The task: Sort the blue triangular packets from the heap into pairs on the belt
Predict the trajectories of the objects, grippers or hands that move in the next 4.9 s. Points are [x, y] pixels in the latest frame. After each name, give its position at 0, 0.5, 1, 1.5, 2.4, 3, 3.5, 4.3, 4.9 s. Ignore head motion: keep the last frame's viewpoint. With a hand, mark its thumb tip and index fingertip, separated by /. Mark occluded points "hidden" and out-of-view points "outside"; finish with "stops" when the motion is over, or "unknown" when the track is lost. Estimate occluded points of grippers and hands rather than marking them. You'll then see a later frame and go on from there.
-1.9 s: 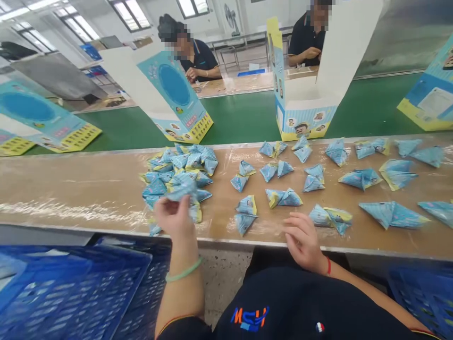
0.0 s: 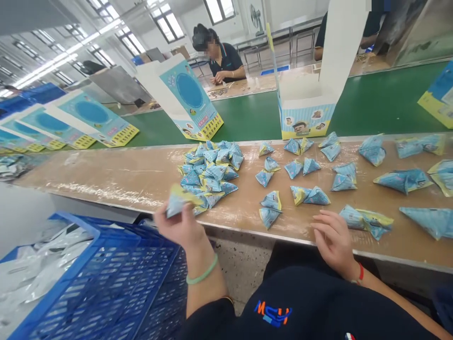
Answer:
blue triangular packet: [223, 158] [235, 136] [266, 149] stops
blue triangular packet: hidden hidden [226, 189] [211, 198] [230, 205] [236, 226] stops
blue triangular packet: hidden hidden hidden hidden [193, 211] [162, 224] [112, 246] [246, 201] [253, 197]

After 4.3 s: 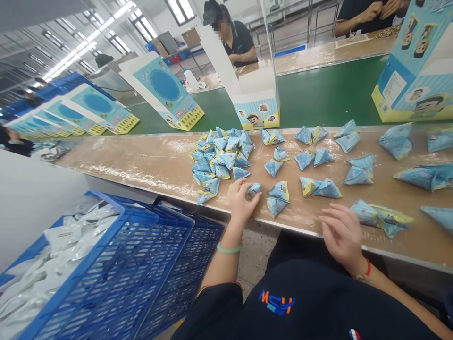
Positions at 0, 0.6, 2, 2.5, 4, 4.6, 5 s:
blue triangular packet: [243, 212] [243, 212] [240, 189] [265, 191] [272, 204] stops
blue triangular packet: [253, 190] [260, 186] [250, 183] [269, 184] [282, 190] stops
blue triangular packet: hidden hidden [208, 185] [208, 185] [208, 184] [249, 189] [249, 189]
blue triangular packet: hidden hidden hidden hidden hidden [211, 185] [178, 142]
left hand: [258, 192]/[252, 185] [233, 167]/[231, 165] [249, 186]/[247, 177] [272, 189]/[270, 182] [212, 185]/[199, 185] [239, 180]/[235, 175] [207, 150]/[193, 147]
right hand: [326, 222]/[319, 221] [326, 223]/[320, 222] [417, 8]/outside [379, 202]/[369, 194] [322, 227]/[317, 228] stops

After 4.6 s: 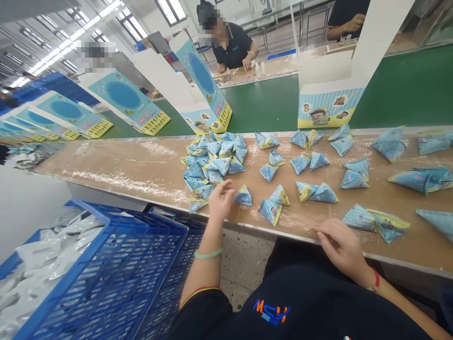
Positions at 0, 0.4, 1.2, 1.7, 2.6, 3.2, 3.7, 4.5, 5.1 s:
blue triangular packet: [205, 192] [167, 148] [230, 199] stops
blue triangular packet: hidden [234, 166] [234, 166] [233, 161] [241, 176] stops
blue triangular packet: hidden hidden hidden hidden hidden [229, 163] [228, 162] [248, 164] [248, 164]
blue triangular packet: [197, 205] [197, 205] [197, 205] hidden hidden hidden hidden [198, 203] [207, 178]
left hand: [234, 186]/[231, 180] [200, 155]/[184, 152] [221, 192]/[219, 187] [232, 157]/[224, 161] [238, 177]/[236, 173] [239, 137]/[234, 145] [230, 150]/[227, 152] [194, 192]/[173, 183] [214, 177]/[200, 170]

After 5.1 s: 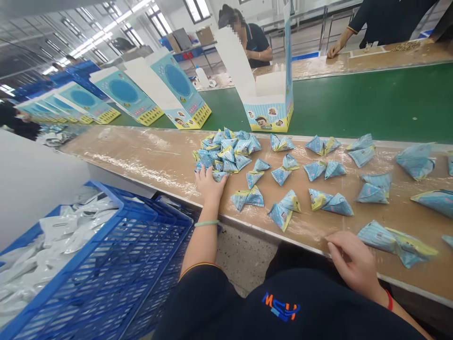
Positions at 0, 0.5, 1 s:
blue triangular packet: [218, 176] [208, 179] [198, 182]
left hand: [225, 175]/[212, 167] [214, 153]/[197, 146] [259, 132]/[255, 127]

